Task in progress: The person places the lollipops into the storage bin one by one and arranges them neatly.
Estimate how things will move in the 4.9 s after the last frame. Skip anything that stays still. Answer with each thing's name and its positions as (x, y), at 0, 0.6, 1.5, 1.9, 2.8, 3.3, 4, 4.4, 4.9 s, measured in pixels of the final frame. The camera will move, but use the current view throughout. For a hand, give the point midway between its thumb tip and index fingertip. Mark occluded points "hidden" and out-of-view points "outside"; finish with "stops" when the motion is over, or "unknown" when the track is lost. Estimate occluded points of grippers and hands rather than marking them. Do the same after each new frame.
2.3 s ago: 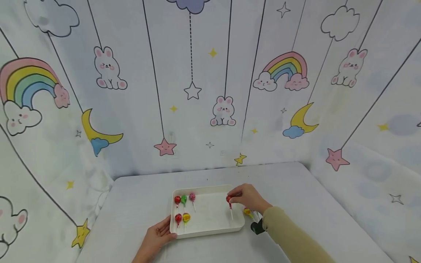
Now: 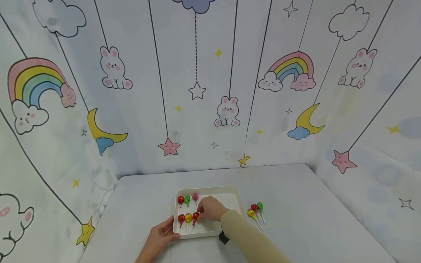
green lollipop: (260, 207) (260, 207) (260, 207) (260, 207) (260, 207) (260, 206) (263, 206) (263, 198) (241, 185)
right hand: (199, 218) (196, 218) (199, 217) (208, 208) (263, 193) (260, 205) (263, 206) (264, 197) (242, 184)

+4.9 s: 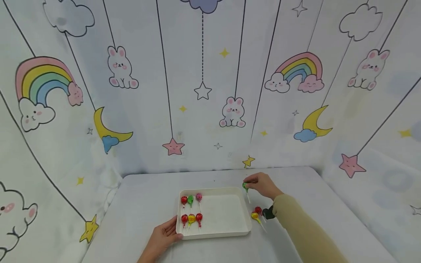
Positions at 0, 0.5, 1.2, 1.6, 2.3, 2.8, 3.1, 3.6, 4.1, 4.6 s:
green lollipop: (245, 187) (217, 195) (206, 200) stops
right hand: (246, 186) (217, 194) (206, 199) (206, 199) (208, 199) (222, 191) (250, 191) (260, 205) (259, 210) (260, 210)

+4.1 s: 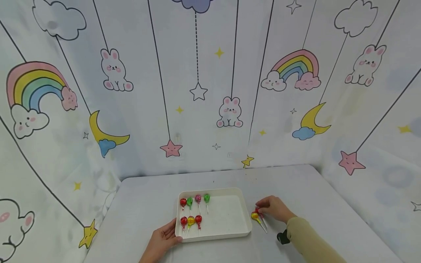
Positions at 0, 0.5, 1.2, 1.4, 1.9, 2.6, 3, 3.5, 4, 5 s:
red lollipop: (258, 210) (259, 210) (255, 198) (248, 195) (219, 203) (208, 217) stops
right hand: (258, 210) (260, 210) (256, 197) (248, 194) (220, 203) (208, 218) (207, 219) (207, 219) (207, 219) (230, 198)

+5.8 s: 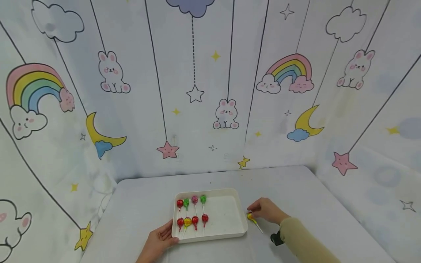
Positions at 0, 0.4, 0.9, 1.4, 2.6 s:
yellow lollipop: (251, 218) (250, 217) (253, 208) (246, 196) (214, 219)
right hand: (251, 215) (251, 217) (253, 208) (245, 195) (215, 219)

